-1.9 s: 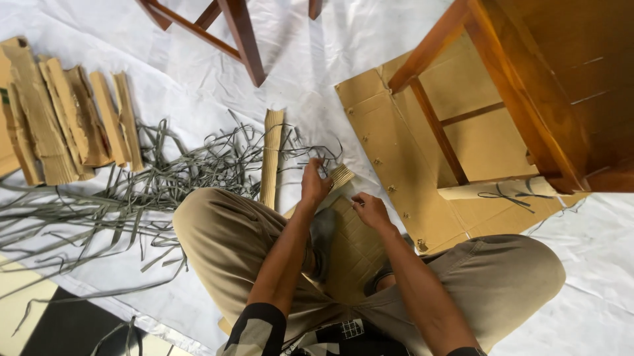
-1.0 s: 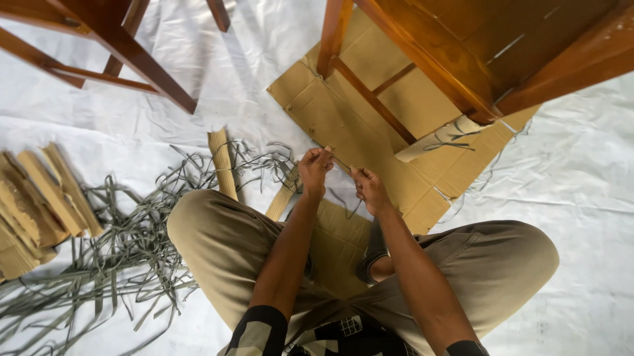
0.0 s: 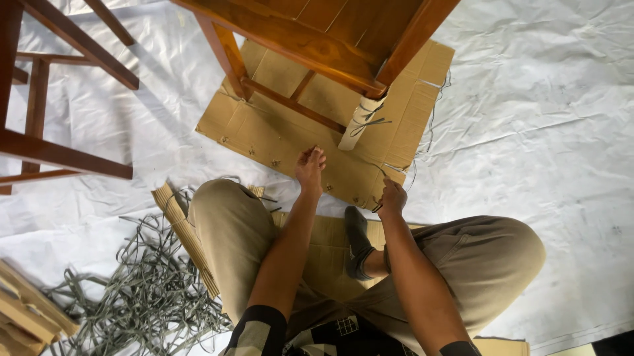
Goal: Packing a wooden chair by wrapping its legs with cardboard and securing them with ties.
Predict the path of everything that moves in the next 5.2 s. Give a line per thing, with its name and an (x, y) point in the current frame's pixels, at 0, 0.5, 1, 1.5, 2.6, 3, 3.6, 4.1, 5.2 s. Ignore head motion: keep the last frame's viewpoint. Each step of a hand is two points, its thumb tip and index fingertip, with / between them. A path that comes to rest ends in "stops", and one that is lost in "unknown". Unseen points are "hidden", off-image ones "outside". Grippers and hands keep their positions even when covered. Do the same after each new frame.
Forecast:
grey tie strip: (380, 174) (377, 158) (365, 137) (354, 138) (355, 154) (354, 155) (350, 157) (353, 149) (351, 144)
left hand: (314, 148)/(313, 151) (340, 136)/(341, 126) (347, 127)/(352, 117) (338, 134)/(338, 134) (355, 161)/(349, 163) (356, 163)/(350, 165) (353, 167)/(352, 165) (351, 158)/(350, 155) (341, 138)/(351, 150)
right hand: (387, 177)/(386, 182) (387, 131)/(385, 132) (377, 110)/(374, 120) (370, 141)/(368, 143) (354, 178)/(351, 178) (351, 183)/(348, 178) (351, 149)/(350, 146) (357, 156)/(349, 151) (355, 150)/(356, 153)

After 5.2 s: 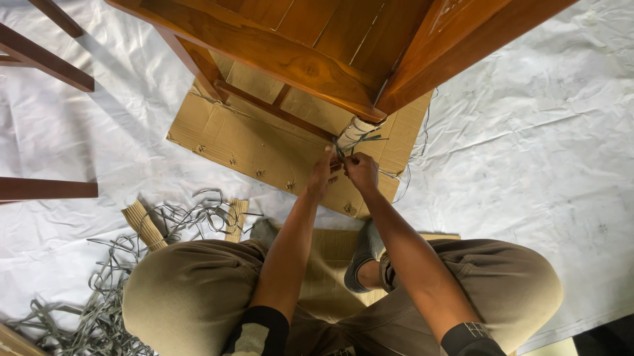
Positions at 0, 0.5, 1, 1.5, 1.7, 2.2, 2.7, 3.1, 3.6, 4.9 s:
grey tie strip: (341, 152) (338, 161) (345, 156) (347, 156) (347, 156) (346, 162) (346, 165) (344, 167) (345, 161) (349, 154)
left hand: (329, 146)/(340, 157) (336, 171)/(335, 170) (328, 168)/(327, 170) (327, 165)/(328, 164) (328, 169)/(330, 171) (345, 178)/(346, 183) (348, 182)/(346, 179) (338, 184)/(344, 179) (330, 169)/(333, 163) (350, 159)/(350, 158)
right hand: (345, 159)/(346, 162) (346, 169)/(343, 165) (363, 153)/(367, 155) (368, 150)/(373, 150) (369, 155)/(372, 158) (340, 185)/(340, 185) (339, 171)/(346, 165) (352, 170)/(344, 164) (352, 163)/(350, 163) (356, 160)/(352, 158)

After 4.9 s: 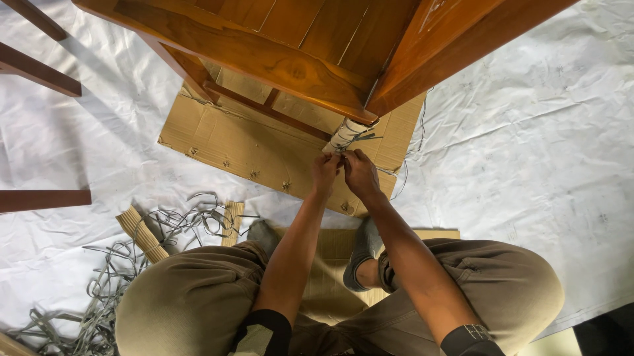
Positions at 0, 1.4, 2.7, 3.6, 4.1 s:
grey tie strip: (340, 151) (344, 146) (325, 152) stops
grey tie strip: hidden hidden hidden (217, 227) (240, 208)
left hand: (340, 156)/(341, 156) (334, 154)/(332, 153) (284, 194)/(284, 191) (218, 233)/(216, 225) (237, 210)/(224, 211)
right hand: (345, 158)/(341, 156) (350, 148)/(358, 143) (346, 152)/(349, 137) (282, 206)/(282, 196) (250, 201)/(248, 199)

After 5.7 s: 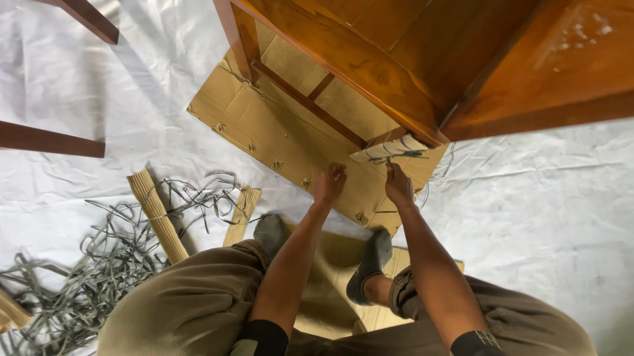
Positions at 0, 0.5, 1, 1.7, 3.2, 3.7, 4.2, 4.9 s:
grey tie strip: (386, 165) (370, 163) (362, 157) (361, 173) (361, 179) (364, 172) (365, 173) (359, 174)
left hand: (345, 176)/(345, 169) (360, 164)/(363, 148) (357, 153)/(357, 155) (359, 180)/(357, 179) (355, 188)/(355, 185) (362, 170)/(364, 171) (363, 170)/(361, 174) (355, 180)/(357, 177)
right hand: (390, 167)/(386, 167) (404, 149)/(395, 141) (383, 162)/(389, 163) (360, 190)/(359, 192) (366, 179)/(362, 173) (364, 176)/(364, 177) (368, 178)/(366, 176) (365, 182)/(363, 176)

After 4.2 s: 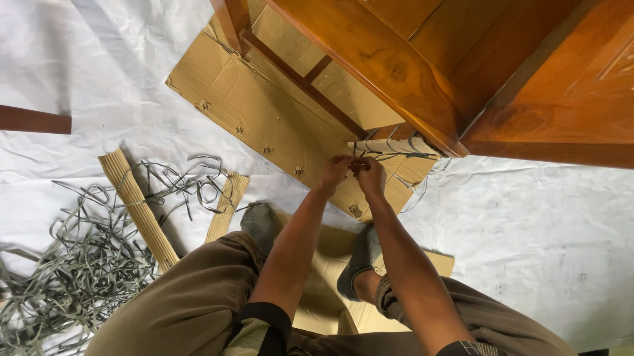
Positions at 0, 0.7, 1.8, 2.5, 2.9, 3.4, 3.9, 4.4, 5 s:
left hand: (353, 155)/(351, 159) (344, 166)/(347, 163) (334, 151)/(337, 152) (353, 174)/(354, 170) (355, 174)/(355, 170) (347, 165)/(352, 161) (358, 153)/(358, 154) (357, 153)/(357, 156) (356, 161)/(357, 157)
right hand: (358, 164)/(356, 162) (355, 169)/(353, 163) (385, 159)/(385, 165) (355, 176)/(354, 175) (358, 164)/(360, 160) stops

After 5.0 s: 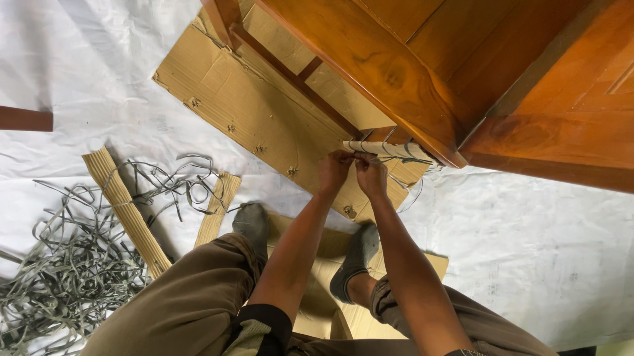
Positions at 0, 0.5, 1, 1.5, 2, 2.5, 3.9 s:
wooden chair with cardboard padding tied on: (425, 59) (425, 59) (425, 59) (425, 59) (425, 59) (468, 25) (480, 6)
left hand: (352, 160)/(352, 156) (346, 157)/(347, 153) (345, 154)/(345, 150) (337, 146)/(338, 143) (315, 72)/(328, 69) outside (341, 22)/(321, 41)
right hand: (356, 160)/(355, 158) (360, 152)/(364, 153) (361, 155)/(367, 154) (422, 156)/(408, 153) (605, 198)/(603, 156) (545, 127)/(612, 105) (628, 84)/outside

